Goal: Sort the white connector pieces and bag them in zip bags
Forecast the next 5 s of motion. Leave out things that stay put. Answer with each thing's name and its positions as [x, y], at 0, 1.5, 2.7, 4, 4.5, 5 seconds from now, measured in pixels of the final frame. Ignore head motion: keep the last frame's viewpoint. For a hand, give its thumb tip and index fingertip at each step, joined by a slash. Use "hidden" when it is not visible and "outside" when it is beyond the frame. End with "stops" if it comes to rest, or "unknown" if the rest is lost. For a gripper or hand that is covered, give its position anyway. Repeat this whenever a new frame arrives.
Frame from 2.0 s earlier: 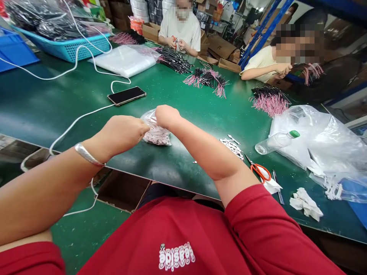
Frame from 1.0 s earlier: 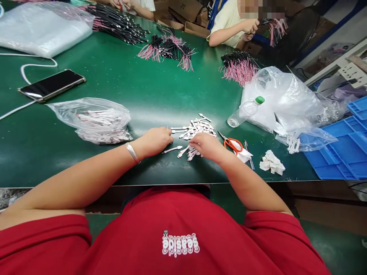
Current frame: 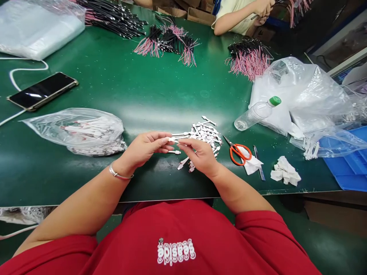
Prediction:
small bunch of white connectors: [174, 141] [167, 137] [153, 130] [174, 146] [170, 141] [154, 133]
left hand: [173, 139]/[173, 136] [172, 143]/[170, 142] [159, 132]/[159, 132] [177, 156]/[181, 151] [172, 148]/[175, 145] [163, 132]/[161, 137]
right hand: [181, 147]/[175, 144] [179, 140]/[181, 140] [174, 133]/[172, 135] [179, 139]/[181, 130] [180, 133]/[180, 131] [177, 136]/[171, 132]

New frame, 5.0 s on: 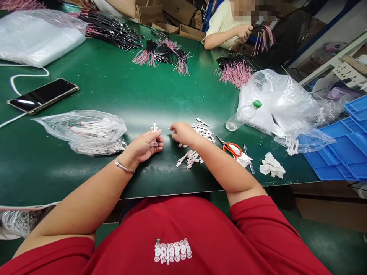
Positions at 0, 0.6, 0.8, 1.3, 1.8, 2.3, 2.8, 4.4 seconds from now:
small bunch of white connectors: [154, 133] [167, 139] [169, 139] [167, 136] [175, 141] [168, 141] [169, 144] [96, 161]
left hand: [162, 132]/[161, 136] [177, 148]/[176, 145] [178, 149]/[177, 146] [179, 142]/[177, 144] [183, 151]/[179, 154] [180, 151]/[174, 149] [177, 150]/[173, 149] [110, 162]/[106, 159]
right hand: [174, 136]/[169, 133] [179, 138]/[177, 134] [179, 137]/[179, 136] [179, 133]/[184, 138] [213, 137]/[211, 139] [245, 148]/[242, 144] [238, 140]/[235, 138] [102, 167]/[89, 165]

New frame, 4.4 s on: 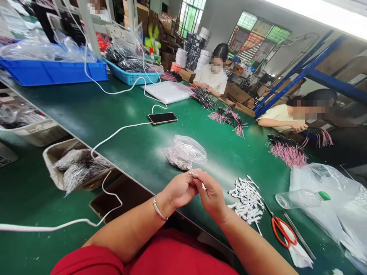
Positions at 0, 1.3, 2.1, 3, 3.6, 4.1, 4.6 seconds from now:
pile of white connectors: [247, 201] [247, 201] [229, 191] [248, 189] stops
small bunch of white connectors: hidden hidden hidden hidden [227, 175] [218, 192] [221, 194]
left hand: [202, 181]/[201, 178] [227, 231]/[229, 201] [230, 199]/[231, 195] [240, 191]/[232, 196] [232, 182]/[229, 181] [220, 199]/[216, 190] [216, 194]/[215, 194]
right hand: [195, 181]/[188, 175] [273, 203]/[270, 196] [231, 183]/[227, 179] [250, 197]/[246, 192] [236, 195]/[234, 194] [231, 197]/[229, 198] [231, 199]/[229, 200]

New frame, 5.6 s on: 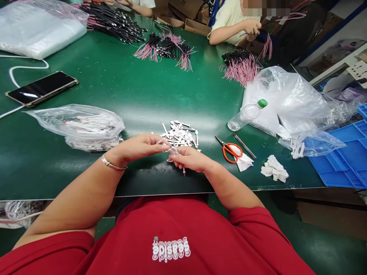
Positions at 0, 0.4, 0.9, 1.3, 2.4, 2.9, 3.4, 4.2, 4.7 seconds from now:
small bunch of white connectors: [172, 149] [173, 150] [175, 148] [179, 144] [176, 141] [168, 138] [177, 138] [179, 137] [173, 144]
left hand: [170, 149]/[171, 152] [175, 155]/[169, 158] [173, 146]/[172, 152] [170, 135]/[168, 143] [175, 134]/[174, 141] [166, 129]/[166, 135] [175, 135]/[175, 141] [177, 140]/[172, 149] [179, 138]/[184, 139]
right hand: [170, 157]/[170, 162] [170, 160]/[173, 164] [175, 155]/[180, 160] [179, 152]/[181, 156] [174, 138]/[172, 141] [171, 142]/[166, 142] [181, 134]/[179, 139] [176, 136]/[176, 141] [169, 143]/[170, 151]

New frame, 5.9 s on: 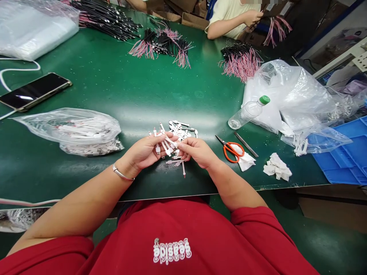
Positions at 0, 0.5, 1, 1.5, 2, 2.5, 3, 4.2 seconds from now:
small bunch of white connectors: [165, 146] [175, 149] [174, 150] [175, 149] [176, 152] [175, 160] [175, 158] [151, 146]
left hand: [166, 136]/[172, 134] [179, 152]/[186, 142] [166, 145]/[166, 120] [167, 143]/[173, 131] [173, 152]/[185, 139] [177, 155]/[175, 162] [175, 151]/[169, 158] [155, 153]/[142, 130]
right hand: [175, 144]/[180, 150] [183, 134]/[166, 159] [173, 156]/[166, 161] [171, 161]/[166, 160] [170, 161]/[175, 166] [171, 171]/[172, 171] [171, 167]/[174, 166] [135, 150]/[137, 149]

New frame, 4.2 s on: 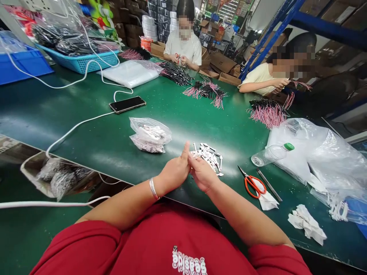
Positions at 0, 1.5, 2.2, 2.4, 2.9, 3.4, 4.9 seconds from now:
left hand: [191, 163]/[186, 143] [189, 158]/[184, 155] [187, 153]/[189, 152] [204, 165]/[206, 164] [206, 170]/[206, 170] [202, 168]/[201, 168] [210, 170]/[208, 170]
right hand: [186, 154]/[181, 155] [201, 177]/[199, 168] [212, 178]/[210, 174] [211, 176]/[210, 174] [214, 180]/[217, 182] [218, 166]/[218, 168] [200, 164]/[197, 153]

